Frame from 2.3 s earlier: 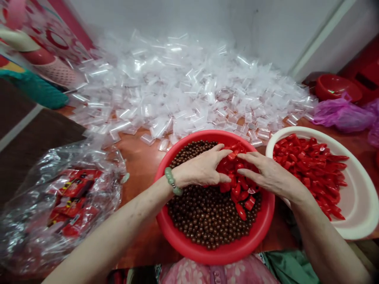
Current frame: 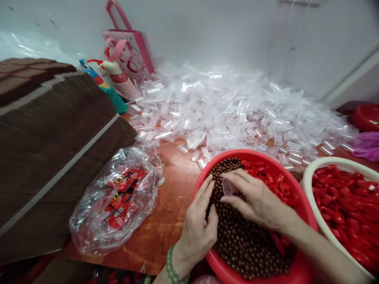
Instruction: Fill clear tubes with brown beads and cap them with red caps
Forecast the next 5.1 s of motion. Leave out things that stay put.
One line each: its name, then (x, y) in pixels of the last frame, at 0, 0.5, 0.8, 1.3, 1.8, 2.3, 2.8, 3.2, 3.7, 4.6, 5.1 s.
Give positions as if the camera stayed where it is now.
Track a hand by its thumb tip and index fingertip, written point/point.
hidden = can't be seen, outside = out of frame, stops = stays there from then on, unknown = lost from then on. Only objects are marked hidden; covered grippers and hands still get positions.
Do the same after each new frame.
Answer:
clear plastic tube: (229, 188) (228, 189) (228, 190) (225, 197) (224, 196) (221, 193) (223, 194) (225, 196) (223, 194) (219, 191) (215, 191)
left hand: (212, 206)/(216, 180) (219, 196)/(216, 173) (221, 195)/(218, 175) (229, 203)/(222, 179) (234, 204)/(236, 188) (233, 206)/(231, 184) (231, 204)/(233, 184) (232, 207)/(237, 190) (230, 202)/(233, 188) (225, 195)/(227, 188) (223, 193)/(223, 187)
right hand: (224, 196)/(219, 180) (233, 180)/(228, 183) (227, 201)/(219, 189) (233, 207)/(217, 194) (231, 203)/(229, 195) (231, 204)/(234, 191) (231, 201)/(227, 192) (229, 204)/(240, 200) (230, 205)/(221, 189) (255, 185)/(257, 187) (248, 181)/(248, 184)

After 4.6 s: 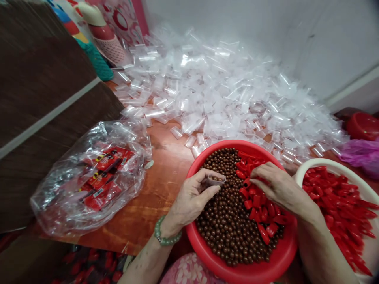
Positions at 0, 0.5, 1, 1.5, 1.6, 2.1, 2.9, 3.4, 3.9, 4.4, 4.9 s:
clear plastic tube: (213, 181) (210, 181) (207, 185) (234, 191) (236, 191) (224, 185) (213, 181) (214, 181) (225, 186) (228, 193) (225, 191)
red cap: hidden hidden (245, 166) (259, 173) (254, 174) (242, 178) (230, 178) (231, 178) (244, 171) (233, 184) (227, 183)
left hand: (220, 187)/(223, 179) (218, 185)/(218, 179) (222, 188)/(217, 184) (253, 198)/(246, 191) (253, 198)/(244, 192) (239, 187)/(238, 181) (231, 180)/(228, 175) (234, 182)/(228, 179) (242, 188)/(238, 183) (243, 202)/(243, 202) (244, 195)/(233, 205)
right hand: (251, 179)/(251, 181) (242, 173)/(242, 177) (250, 171)/(247, 162) (263, 176)/(269, 161) (258, 177)/(262, 158) (248, 178)/(250, 174) (231, 190)/(232, 175) (233, 185)/(229, 173) (244, 179)/(244, 168) (238, 190)/(234, 186) (228, 210)/(226, 182)

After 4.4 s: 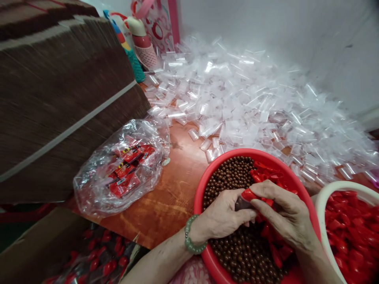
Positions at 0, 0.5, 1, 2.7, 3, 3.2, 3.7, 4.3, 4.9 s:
clear plastic tube: (243, 204) (240, 201) (240, 199) (89, 263) hidden hidden hidden hidden hidden
red cap: (249, 195) (243, 193) (242, 191) (98, 253) hidden hidden hidden hidden hidden
clear plastic tube: hidden hidden hidden hidden hidden hidden (204, 147) (233, 209) (233, 196)
left hand: (259, 216)/(258, 216) (262, 210)/(247, 218) (262, 211)/(253, 218) (92, 252)/(111, 252) (87, 239)/(101, 224) (184, 170)/(194, 163) (208, 148)/(207, 142) (231, 217)/(237, 192) (220, 198)/(228, 173)
right hand: (254, 202)/(250, 197) (241, 222)/(242, 192) (233, 212)/(241, 183) (247, 198)/(247, 185) (246, 197)/(244, 187) (244, 194)/(243, 187) (246, 193)/(243, 189) (235, 214)/(228, 201) (247, 183)/(242, 190)

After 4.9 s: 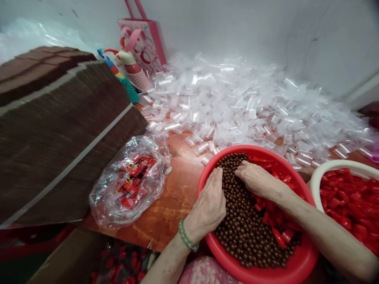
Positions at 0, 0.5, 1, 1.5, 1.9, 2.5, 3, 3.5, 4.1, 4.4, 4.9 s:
clear plastic tube: (229, 189) (230, 184) (234, 184) (231, 187) (227, 185) (230, 194) (223, 185) (224, 186) (221, 185) (221, 185) (225, 185)
left hand: (219, 193)/(223, 170) (221, 194)/(224, 170) (236, 190)/(236, 176) (238, 194)/(240, 183) (236, 196)/(236, 175) (238, 207)/(243, 194) (230, 195)/(235, 181) (233, 195)/(237, 184) (231, 192)/(234, 183) (233, 190)/(235, 180) (234, 194)/(237, 184)
right hand: (243, 177)/(241, 184) (234, 188)/(232, 187) (233, 197)/(229, 195) (257, 203)/(250, 194) (257, 193)/(251, 191) (235, 202)/(228, 192) (238, 204)/(234, 187) (235, 198)/(223, 182) (240, 187)/(230, 170) (244, 181)/(235, 167) (238, 189)/(231, 177)

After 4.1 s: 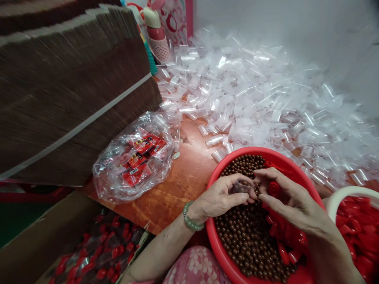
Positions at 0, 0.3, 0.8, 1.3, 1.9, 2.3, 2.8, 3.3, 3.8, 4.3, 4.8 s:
clear plastic tube: (240, 188) (241, 188) (246, 189) (243, 190) (243, 189) (240, 186) (240, 184) (241, 183) (245, 184) (240, 179) (233, 175)
red cap: hidden hidden hidden hidden hidden hidden hidden hidden (285, 158) (267, 167) (251, 177)
left hand: (256, 200)/(255, 189) (256, 197)/(256, 186) (257, 203)/(259, 191) (256, 204)/(258, 193) (253, 199)/(252, 192) (254, 197)/(252, 188) (255, 194)/(252, 185) (247, 199)/(254, 177) (254, 198)/(256, 183) (264, 186)/(250, 179) (252, 180)/(243, 172)
right hand: (262, 195)/(255, 174) (267, 189)/(257, 171) (261, 197)/(254, 182) (253, 202)/(244, 181) (250, 202)/(240, 180) (251, 202)/(240, 179) (255, 200)/(248, 171) unknown

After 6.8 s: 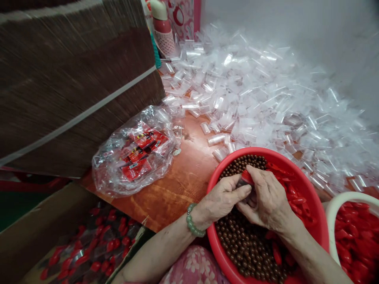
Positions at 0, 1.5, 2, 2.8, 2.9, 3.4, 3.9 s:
clear plastic tube: hidden hidden (220, 148) (237, 192) (243, 195) (245, 188) hidden
left hand: (259, 189)/(255, 193) (152, 174)/(153, 169) (225, 157)/(227, 152) (244, 206)/(241, 179) (243, 207)/(242, 176) (231, 179)/(235, 164) (237, 185)/(235, 165)
right hand: (238, 194)/(245, 166) (257, 178)/(255, 178) (256, 178)/(254, 180) (251, 209)/(241, 179) (248, 209)/(240, 180) (255, 192)/(247, 187) (243, 204)/(235, 199)

